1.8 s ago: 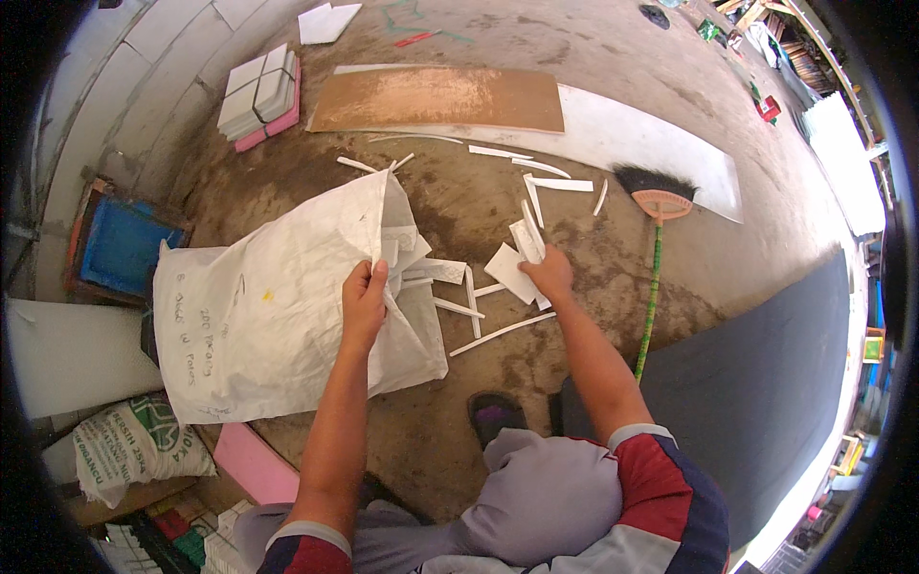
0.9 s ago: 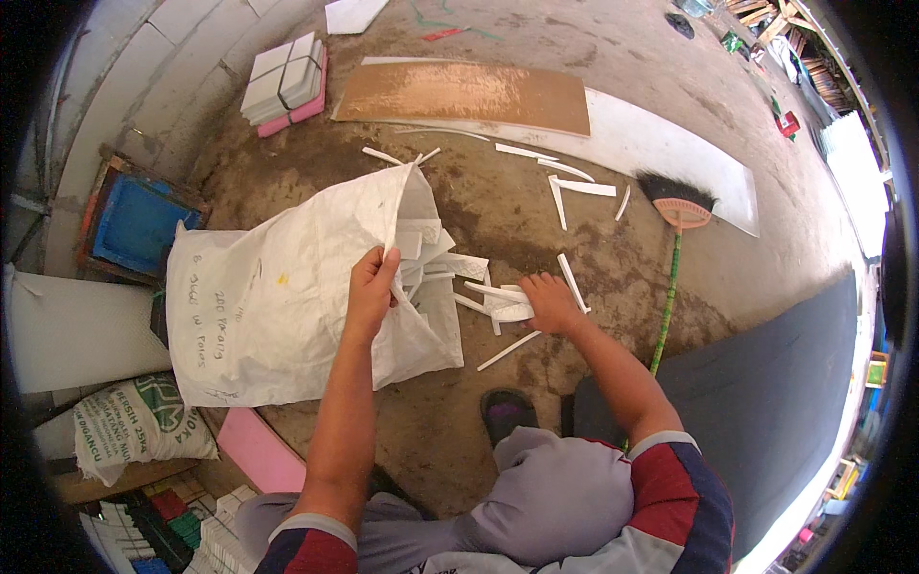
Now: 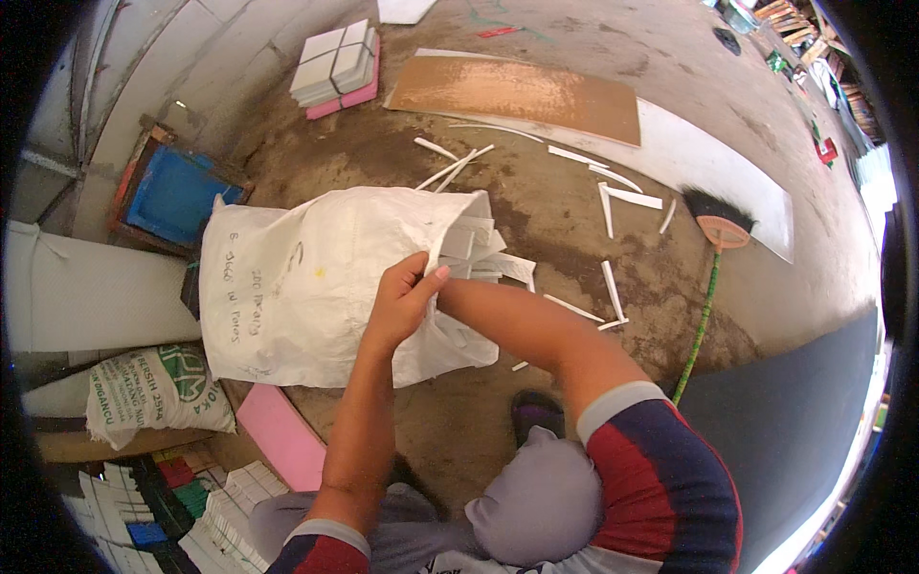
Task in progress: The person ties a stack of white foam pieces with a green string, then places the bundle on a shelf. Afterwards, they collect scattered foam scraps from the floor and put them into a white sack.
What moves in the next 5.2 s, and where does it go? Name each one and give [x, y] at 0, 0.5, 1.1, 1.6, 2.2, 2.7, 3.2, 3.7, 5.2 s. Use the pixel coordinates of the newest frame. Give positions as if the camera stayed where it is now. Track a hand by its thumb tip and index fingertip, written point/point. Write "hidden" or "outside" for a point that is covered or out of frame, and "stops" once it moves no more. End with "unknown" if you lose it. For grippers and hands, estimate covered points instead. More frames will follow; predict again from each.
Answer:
white woven sack: [337, 290] [338, 293] [348, 290] [350, 290] [349, 293] [354, 293] [355, 294] [343, 290] [320, 281]
bunch of textured white foam strips: [511, 268] [513, 278] [515, 287] [520, 258] [537, 288] [537, 344] [594, 250] [521, 256] hidden
left hand: [441, 269]/[434, 286] [438, 265]/[428, 286] [454, 254]/[445, 275] [458, 254]/[449, 276] [455, 254]/[446, 275] [457, 254]/[446, 276] [454, 250]/[446, 273] [410, 235]/[412, 249] [436, 303]/[431, 307]
right hand: [387, 268]/[393, 232] [484, 242]/[482, 224] [516, 307]/[540, 283] [534, 305]/[546, 292] [574, 321]/[576, 303] [581, 348]/[576, 333] [608, 293]/[618, 277] [566, 289]/[565, 270] [487, 189]/[477, 178]

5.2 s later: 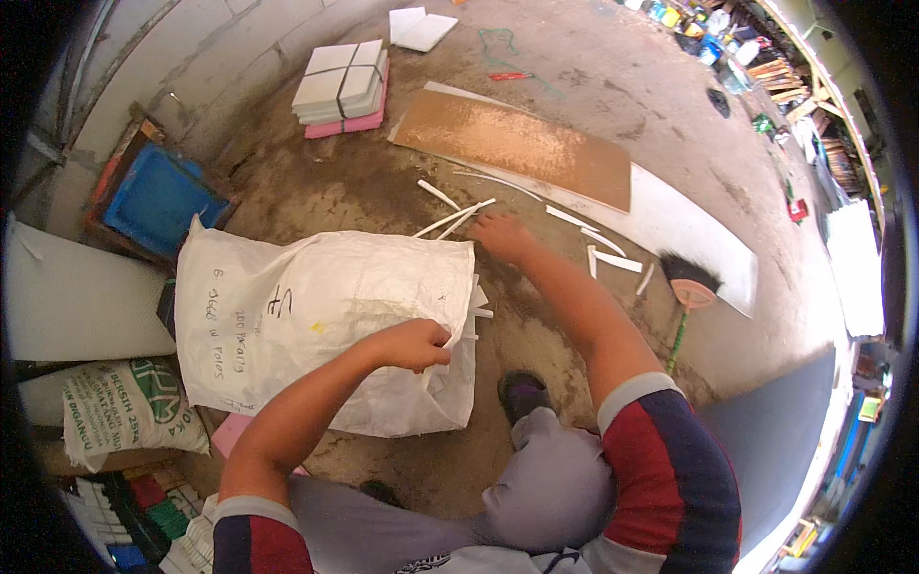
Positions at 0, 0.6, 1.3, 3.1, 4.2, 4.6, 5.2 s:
white woven sack: [327, 327] [341, 314] [368, 299] [376, 304] [370, 293] stops
bunch of thin white foam strips: [454, 215] [446, 202] [541, 204] [588, 241] [547, 287] [522, 248] hidden
left hand: [445, 359]/[437, 359] [452, 355]/[453, 353] [476, 279]/[480, 282] [474, 281]/[481, 276] [431, 253]/[437, 241] [447, 252]/[453, 247] [454, 265]/[459, 261]
right hand: [486, 239]/[477, 227] [462, 217]/[466, 210] [560, 223]/[560, 215] [602, 270]/[610, 254] [566, 293]/[560, 278] [543, 279]/[541, 259] [387, 257]/[379, 243]

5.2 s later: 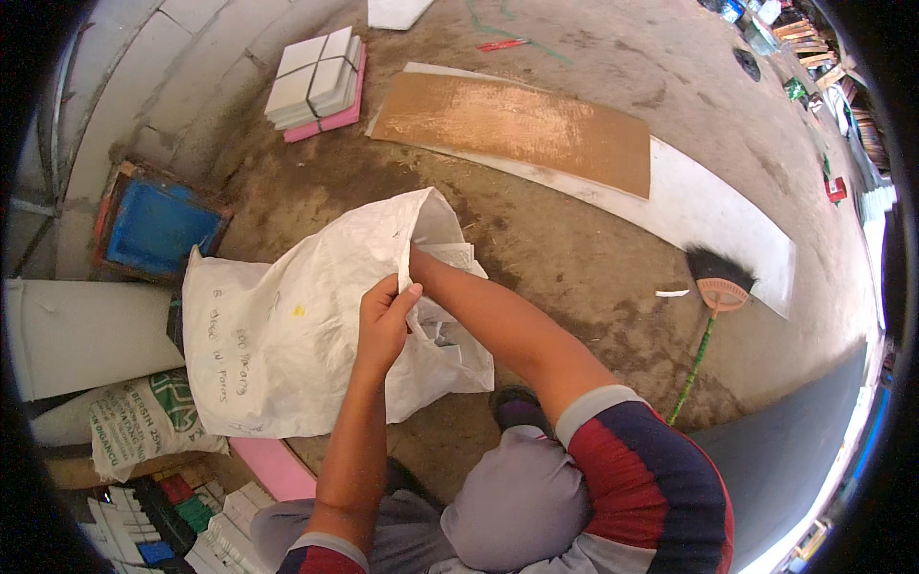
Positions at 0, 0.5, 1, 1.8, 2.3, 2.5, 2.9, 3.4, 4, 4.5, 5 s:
white woven sack: [327, 324] [343, 325] [343, 326] [332, 325] [327, 326] [323, 330] [267, 337] [122, 516] [103, 488] [61, 384] [69, 274]
small curved white foam strip: [672, 293] [672, 293] [658, 263] hidden hidden hidden hidden hidden hidden hidden hidden
left hand: [416, 289]/[425, 281] [453, 286]/[457, 292] [444, 278]/[452, 281] [432, 281]/[443, 275] [435, 285]/[448, 278] [413, 282]/[426, 288] [203, 371]/[218, 408] unknown
right hand: [367, 268]/[358, 253] [560, 256]/[565, 243] [632, 285]/[643, 280] [506, 278]/[513, 265] [461, 306]/[468, 296] [455, 294]/[450, 288] [386, 325]/[389, 314] unknown

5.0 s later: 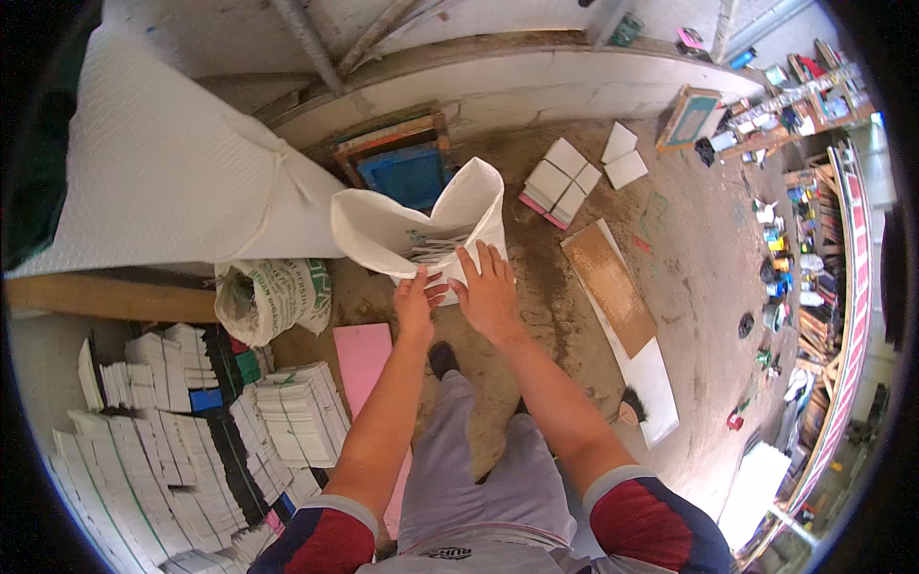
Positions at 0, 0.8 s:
white woven sack: [428, 237] [488, 232]
left hand: [422, 267]/[429, 270] [554, 319]/[552, 330]
right hand: [455, 280]/[463, 248] [607, 334]/[617, 319]

